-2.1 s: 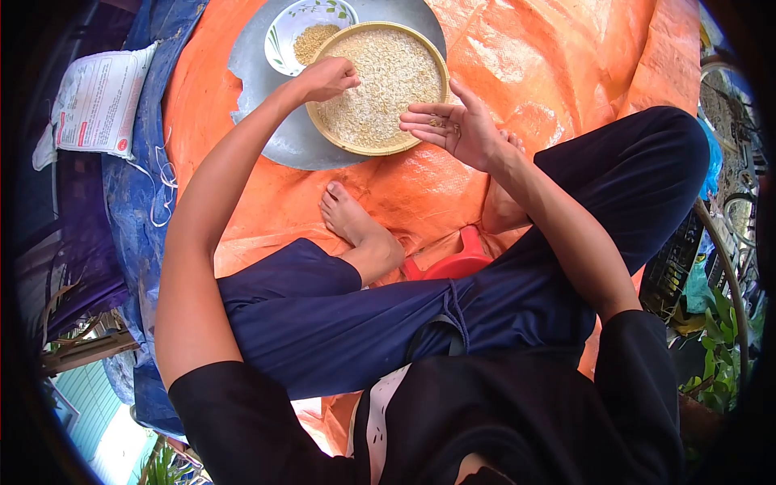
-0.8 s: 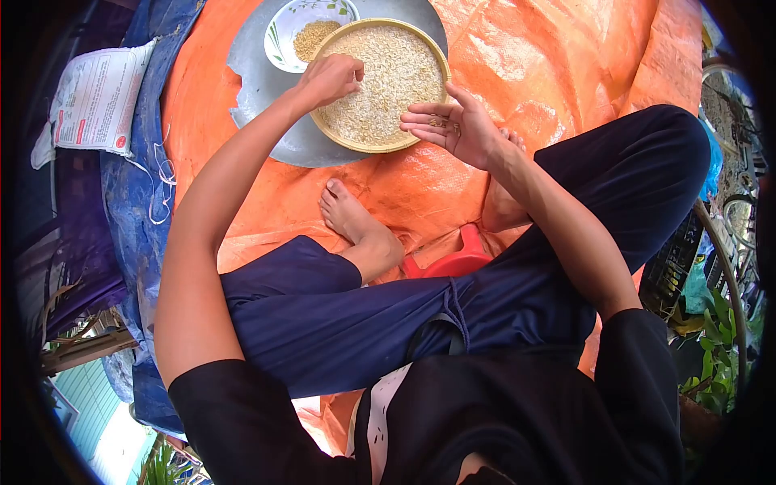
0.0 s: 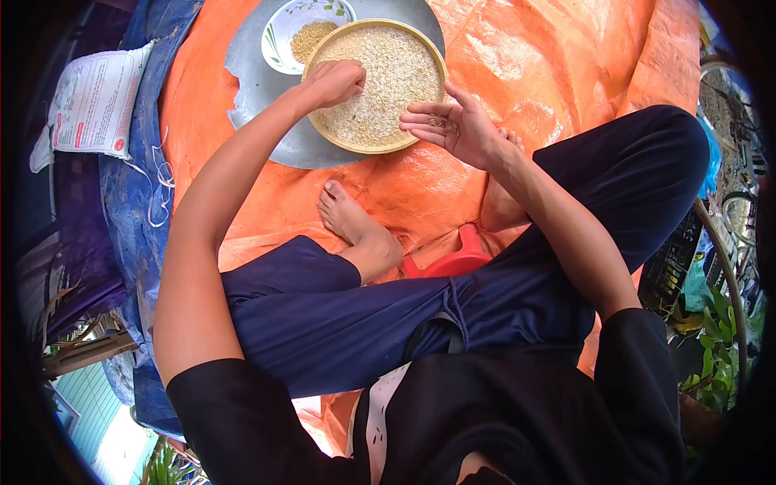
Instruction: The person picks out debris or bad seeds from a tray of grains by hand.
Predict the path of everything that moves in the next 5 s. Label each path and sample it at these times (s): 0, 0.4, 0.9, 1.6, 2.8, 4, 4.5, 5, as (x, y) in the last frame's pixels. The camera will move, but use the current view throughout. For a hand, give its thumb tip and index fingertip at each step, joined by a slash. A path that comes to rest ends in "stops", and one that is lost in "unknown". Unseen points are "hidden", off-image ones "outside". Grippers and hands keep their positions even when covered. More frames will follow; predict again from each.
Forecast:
left hand: (356, 88)/(356, 85) (361, 77)/(360, 75) (382, 84)/(387, 80) (456, 110)/(458, 106) outside (283, 15)/(281, 15) (330, 55)/(333, 51) (332, 47)/(334, 49)
right hand: (449, 82)/(410, 108) (448, 82)/(410, 109) (450, 82)/(411, 109) (458, 76)/(414, 96) outside/(296, 10) (324, 6)/(320, 12) (440, 95)/(413, 96) (406, 130)/(394, 139)

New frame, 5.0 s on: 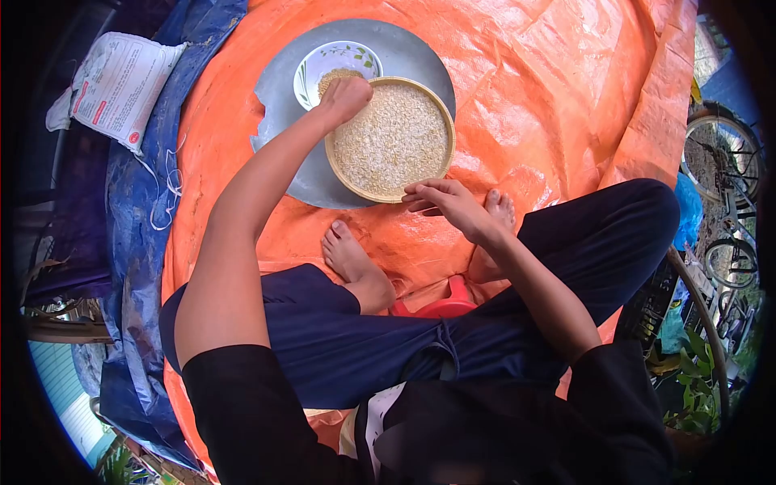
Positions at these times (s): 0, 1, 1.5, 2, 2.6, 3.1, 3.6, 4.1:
left hand: (359, 98)/(360, 99) (463, 155)/(454, 151) (398, 138)/(398, 136) (428, 157)/(429, 155) (428, 151)/(426, 148) (445, 152)/(444, 149) (420, 157)/(426, 151) (423, 156)/(426, 155)
right hand: (419, 186)/(406, 192) (474, 150)/(451, 152) (466, 157)/(443, 162) (468, 157)/(447, 163) (471, 157)/(450, 163) (470, 158)/(446, 162) (469, 158)/(444, 162) (475, 153)/(449, 159)

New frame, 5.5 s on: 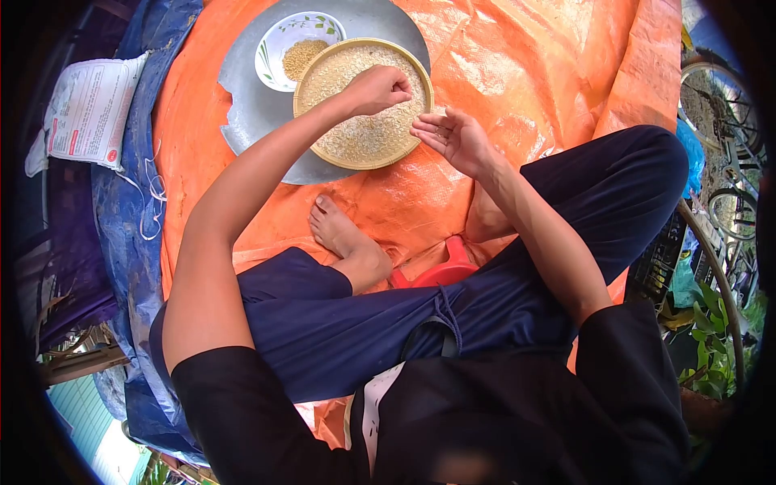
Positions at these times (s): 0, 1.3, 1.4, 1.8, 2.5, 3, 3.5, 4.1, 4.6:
left hand: (406, 99)/(403, 95) (399, 117)/(394, 115) (397, 119)/(394, 115) (423, 121)/(415, 120) (392, 120)/(394, 120) (396, 120)/(393, 119) (391, 112)/(389, 110) (389, 115)/(395, 110) (410, 131)/(406, 130)

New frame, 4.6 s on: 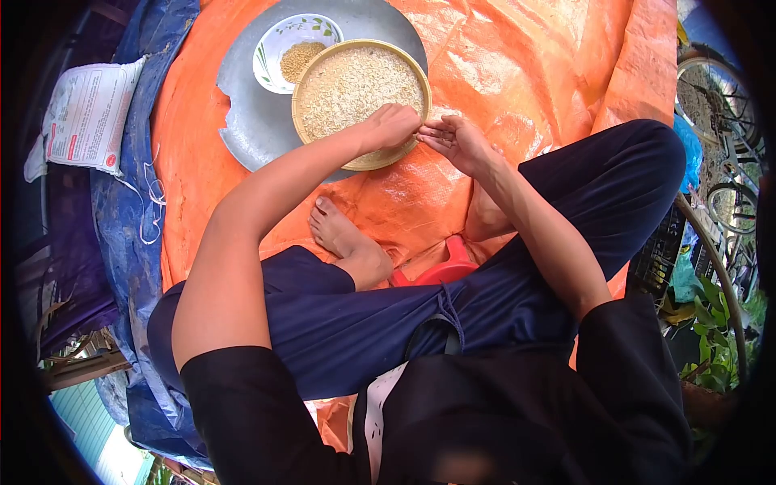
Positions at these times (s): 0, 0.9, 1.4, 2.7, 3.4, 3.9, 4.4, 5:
left hand: (409, 131)/(404, 130) (409, 134)/(406, 126) (420, 119)/(420, 115) (368, 99)/(372, 83) (370, 80)/(369, 80) (363, 72)/(363, 73) (367, 75)/(371, 76) (369, 79)/(371, 81)
right hand: (445, 117)/(426, 125) (440, 122)/(425, 130) (446, 117)/(428, 124) (428, 115)/(404, 128) (430, 111)/(405, 128) stops

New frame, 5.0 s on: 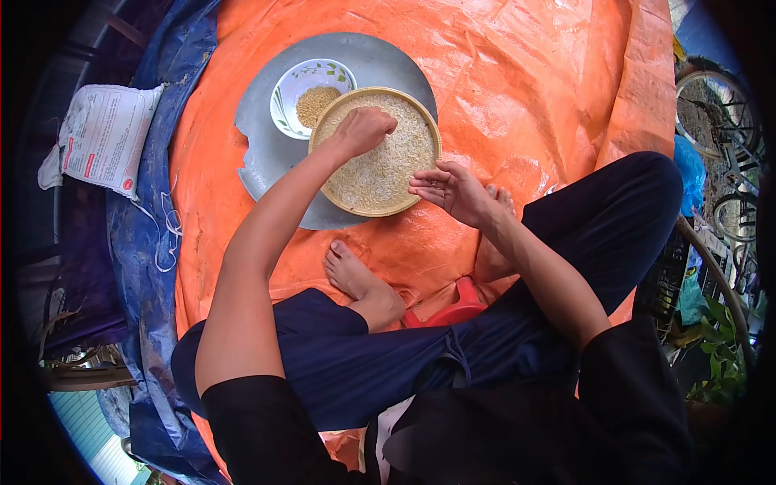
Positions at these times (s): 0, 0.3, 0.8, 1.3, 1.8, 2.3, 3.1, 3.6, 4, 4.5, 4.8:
left hand: (382, 128)/(384, 130) (378, 126)/(381, 126) (376, 131)/(377, 131) (378, 129)/(377, 130) (381, 130)/(379, 131) (418, 158)/(418, 154) (434, 165)/(434, 162) (375, 146)/(375, 143) (380, 174)/(382, 164) (378, 167)/(379, 165) (393, 164)/(392, 162)

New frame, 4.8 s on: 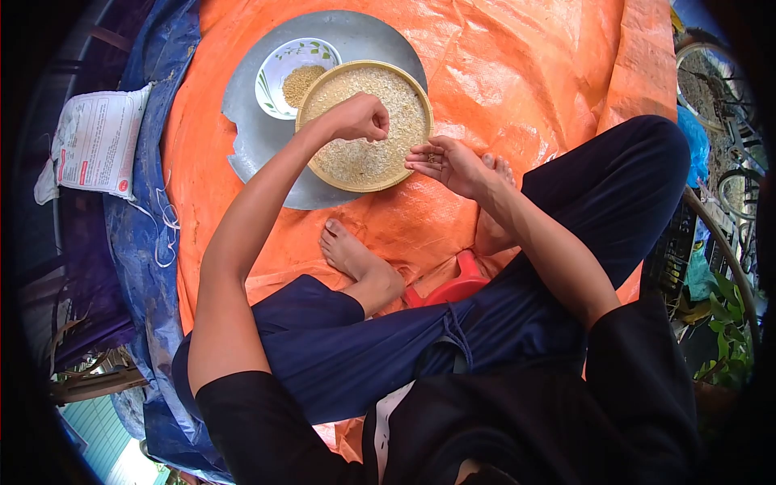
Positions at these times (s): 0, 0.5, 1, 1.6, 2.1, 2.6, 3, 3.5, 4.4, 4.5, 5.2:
left hand: (381, 136)/(381, 135) (420, 130)/(419, 127) (364, 140)/(365, 133) (364, 149)/(364, 145) (368, 139)/(368, 137) (431, 151)/(433, 147) (420, 139)/(421, 135) (436, 151)/(431, 148) (369, 132)/(363, 126) (360, 141)/(352, 134) (362, 144)/(355, 140)
right hand: (433, 138)/(414, 151) (436, 137)/(414, 146) (435, 135)/(413, 149) (433, 135)/(412, 151) (432, 134)/(411, 151) (435, 134)/(413, 144) (439, 131)/(410, 143) (454, 121)/(413, 136) (438, 123)/(412, 148) (434, 125)/(411, 151) (432, 126)/(410, 152)

